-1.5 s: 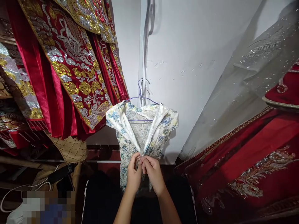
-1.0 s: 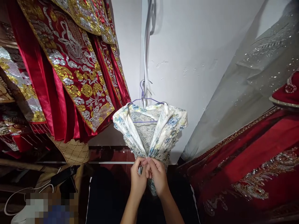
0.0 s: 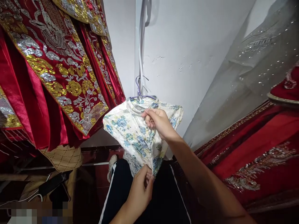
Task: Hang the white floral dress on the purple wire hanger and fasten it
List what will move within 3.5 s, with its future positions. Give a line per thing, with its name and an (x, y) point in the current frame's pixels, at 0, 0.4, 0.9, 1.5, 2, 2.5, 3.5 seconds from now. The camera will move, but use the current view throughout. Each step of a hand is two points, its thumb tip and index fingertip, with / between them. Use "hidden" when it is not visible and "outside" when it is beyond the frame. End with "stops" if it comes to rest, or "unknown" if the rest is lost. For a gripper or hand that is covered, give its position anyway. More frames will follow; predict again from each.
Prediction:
white floral dress: (143, 137) (147, 141) (134, 129) (148, 142) (156, 156) (144, 163) (158, 175)
left hand: (153, 175)/(154, 181) (143, 125)/(139, 113) (99, 108)/(102, 111) (128, 130)/(131, 132) (163, 152)/(166, 158) (146, 151)/(151, 139) unknown
right hand: (146, 109)/(143, 117) (152, 109)/(150, 119) (144, 126)/(146, 134) (148, 153)/(150, 163) (166, 151)/(151, 155) (153, 171)/(137, 168) (165, 152)/(173, 155)

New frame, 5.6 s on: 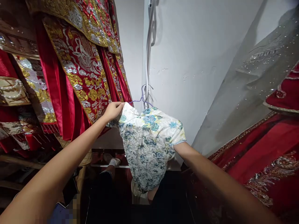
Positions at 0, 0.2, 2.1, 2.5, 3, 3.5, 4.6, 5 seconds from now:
white floral dress: (147, 143) (144, 144) (143, 151) (140, 149) (142, 146) (146, 143) (146, 148) (143, 136)
purple wire hanger: (142, 103) (142, 105) (147, 110) stops
left hand: (125, 104)/(123, 111) (125, 107)/(121, 112) (122, 153)/(125, 150) (132, 165)/(128, 156) (138, 167)/(124, 154) (149, 166)/(151, 169) (145, 114)/(145, 116) (108, 109)/(109, 114)

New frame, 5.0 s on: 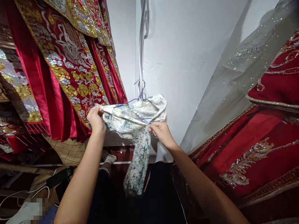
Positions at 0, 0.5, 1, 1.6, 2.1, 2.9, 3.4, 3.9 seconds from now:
white floral dress: (138, 131) (148, 147) (138, 161) (132, 155) (141, 152) (148, 149) (146, 148) (145, 143)
purple wire hanger: (141, 102) (141, 102) (141, 102) (141, 102) (141, 102) (151, 104) (145, 100) (144, 100)
left hand: (101, 105)/(102, 110) (127, 130)/(126, 134) (141, 134)/(144, 126) (121, 144)/(114, 150) (112, 128)/(112, 128) (122, 113)/(126, 112) (118, 103)/(118, 106) (116, 111)/(115, 116)
right hand: (150, 126)/(149, 132) (144, 144)/(145, 152) (143, 126)/(134, 133) (145, 122)/(140, 114) (165, 130)/(159, 126) (175, 120)/(188, 100) (175, 118)/(173, 122) (173, 121)/(165, 118)

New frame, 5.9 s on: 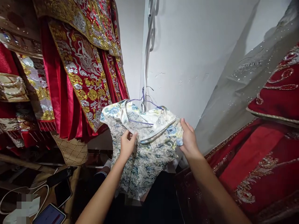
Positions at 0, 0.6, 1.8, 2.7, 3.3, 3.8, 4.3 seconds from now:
white floral dress: (142, 144) (136, 141) (139, 140) (139, 141) (141, 145) (134, 140) (144, 139)
left hand: (138, 133)/(134, 133) (134, 153)/(134, 155) (135, 160)/(133, 154) (137, 167)/(137, 170) (137, 145)/(141, 141) (113, 106)/(114, 106) (122, 139)/(120, 142)

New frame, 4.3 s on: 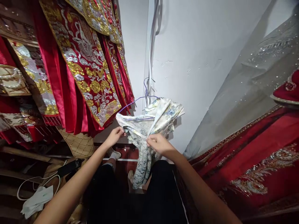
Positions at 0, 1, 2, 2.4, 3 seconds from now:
white floral dress: (149, 132) (140, 161) (152, 148) (141, 149) (141, 144)
purple wire hanger: (143, 105) (143, 105) (143, 105) (143, 105) (153, 105)
left hand: (126, 133)/(125, 135) (145, 130)/(147, 129) (140, 152)/(138, 152) (115, 139)/(120, 142) (115, 118)/(120, 117)
right hand: (147, 141)/(149, 147) (133, 147)/(132, 136) (161, 109)/(160, 112) (155, 118)/(154, 121) (160, 122)/(157, 123)

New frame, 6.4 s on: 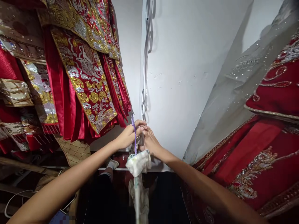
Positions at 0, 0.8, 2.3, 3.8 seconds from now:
white floral dress: (139, 177) (117, 175) (140, 150) (140, 148)
purple wire hanger: (135, 134) (122, 138) (146, 112) (146, 112)
left hand: (143, 128)/(147, 125) (136, 116)/(141, 116) unknown

